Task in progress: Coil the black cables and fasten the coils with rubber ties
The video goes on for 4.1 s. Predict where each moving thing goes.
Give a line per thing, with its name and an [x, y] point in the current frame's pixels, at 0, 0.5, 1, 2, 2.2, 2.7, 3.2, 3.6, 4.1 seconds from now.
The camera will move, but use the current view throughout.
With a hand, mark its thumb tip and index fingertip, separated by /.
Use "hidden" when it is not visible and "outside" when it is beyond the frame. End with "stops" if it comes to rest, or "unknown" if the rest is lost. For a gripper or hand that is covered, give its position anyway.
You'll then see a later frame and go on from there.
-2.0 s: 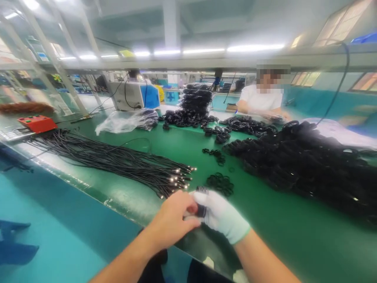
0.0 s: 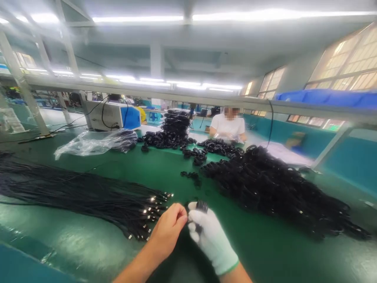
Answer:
black cable: [201, 212] [213, 237] [196, 223] [191, 232] [193, 230] [187, 226] [181, 223] [178, 227] [175, 231]
black rubber tie: [187, 212] [197, 253] [180, 239] [177, 242] [188, 224] hidden hidden hidden hidden
left hand: [186, 215]/[185, 222] [187, 248]/[182, 250] [176, 246]/[187, 222] [169, 245]/[170, 257] [180, 219]/[181, 222] [182, 215]/[191, 208] [176, 213]/[177, 220] [178, 230]/[175, 238] [167, 221]/[178, 219]
right hand: [190, 212]/[191, 207] [219, 266]/[201, 251] [189, 236]/[184, 216] [185, 254]/[179, 226] [191, 245]/[182, 221] [194, 212]/[180, 220] [179, 233]/[176, 212] [173, 243]/[170, 222] [171, 246]/[168, 221]

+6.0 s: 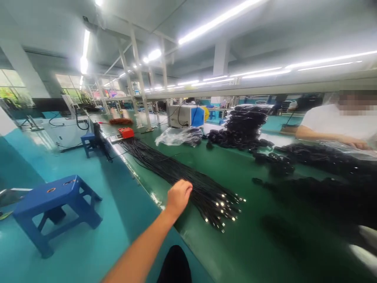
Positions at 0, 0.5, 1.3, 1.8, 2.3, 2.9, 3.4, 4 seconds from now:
black cable: [191, 189] [186, 178] [260, 251] [272, 234] [308, 282] [306, 270] [290, 252] [282, 241]
left hand: [191, 190]/[193, 190] [182, 176]/[185, 176] [247, 229]/[253, 240] [232, 205]/[236, 208] [272, 276]/[268, 280] [291, 237]/[290, 242] [245, 262]/[246, 271] [236, 209]/[238, 216]

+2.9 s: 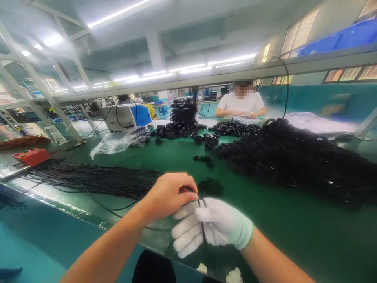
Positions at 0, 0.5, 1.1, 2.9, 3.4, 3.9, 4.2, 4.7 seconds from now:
black cable: [201, 211] [202, 204] [197, 199] [178, 228] [192, 202] [177, 221] [180, 228] [180, 224]
left hand: [196, 194]/[196, 197] [180, 230]/[183, 236] [173, 191]/[177, 196] [175, 207]/[178, 212] [175, 217]/[177, 222] [178, 214]/[175, 211] [177, 209]/[175, 214] [174, 209]/[178, 208]
right hand: [200, 213]/[179, 216] [202, 179]/[202, 185] [200, 188]/[185, 184] [176, 217]/[172, 216] [192, 185]/[185, 179] [173, 216]/[165, 212] [175, 218]/[166, 224] [175, 217]/[164, 224]

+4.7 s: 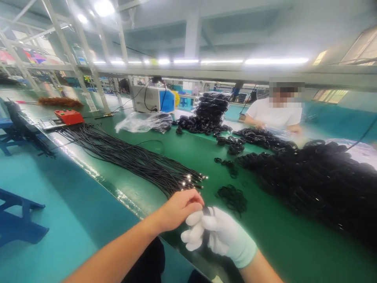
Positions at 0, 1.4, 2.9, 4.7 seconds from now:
black cable: [206, 227] [214, 249] [212, 218] [233, 220]
left hand: [200, 208]/[202, 208] [201, 231]/[214, 232] [204, 210]/[205, 207] [208, 237]/[209, 234]
right hand: [204, 220]/[190, 222] [220, 229]/[203, 261] [201, 225]/[200, 226] [225, 239]/[220, 223]

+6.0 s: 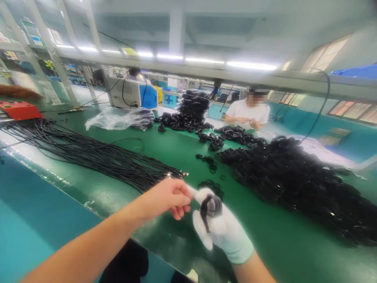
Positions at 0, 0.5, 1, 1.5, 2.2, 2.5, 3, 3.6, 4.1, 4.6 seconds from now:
black cable: [210, 211] [197, 205] [191, 200] [189, 204] [189, 207] [193, 208] [193, 198] [209, 145] hidden hidden
black rubber tie: [206, 206] hidden hidden hidden hidden [193, 207] hidden hidden hidden hidden
black cable: hidden hidden hidden hidden hidden hidden hidden hidden [179, 183] [142, 156]
left hand: [192, 206]/[193, 207] [190, 193]/[201, 192] [192, 196]/[196, 187] [192, 206]/[186, 209] [181, 195]/[191, 194] [183, 204]/[194, 190] [175, 175]/[176, 171] [178, 185]/[181, 183] [177, 186]/[181, 188] [142, 155]/[142, 154]
right hand: [209, 225]/[195, 200] [208, 197]/[186, 202] [195, 199]/[186, 191] [187, 215]/[182, 199] [189, 213]/[182, 199] [198, 198]/[178, 209] [195, 201]/[191, 191] [209, 146]/[212, 142] [215, 136]/[217, 134] [174, 195]/[174, 185]

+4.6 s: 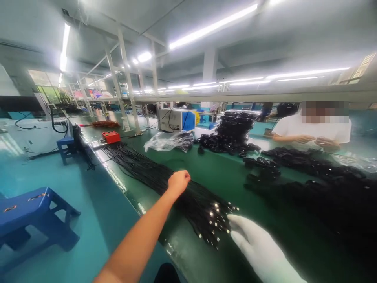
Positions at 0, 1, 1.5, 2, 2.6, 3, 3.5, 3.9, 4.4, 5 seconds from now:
black cable: [190, 178] [206, 147] [250, 260] [270, 253] outside [275, 276] [294, 260] outside [277, 266] outside
left hand: [191, 178]/[190, 177] [194, 136]/[195, 142] [256, 266]/[259, 271] [267, 237]/[266, 245] outside [265, 241]/[262, 243] [235, 240]/[232, 248] [266, 259]/[258, 252] [237, 268]/[239, 276] [247, 245]/[246, 252]
right hand: [231, 232]/[227, 218] [274, 187]/[246, 189] [254, 280]/outside [268, 275]/[241, 277] [314, 221]/[294, 211] [281, 274]/[243, 261] [305, 230]/[283, 220] outside/[242, 271] [291, 245]/[260, 223] outside/[249, 270]

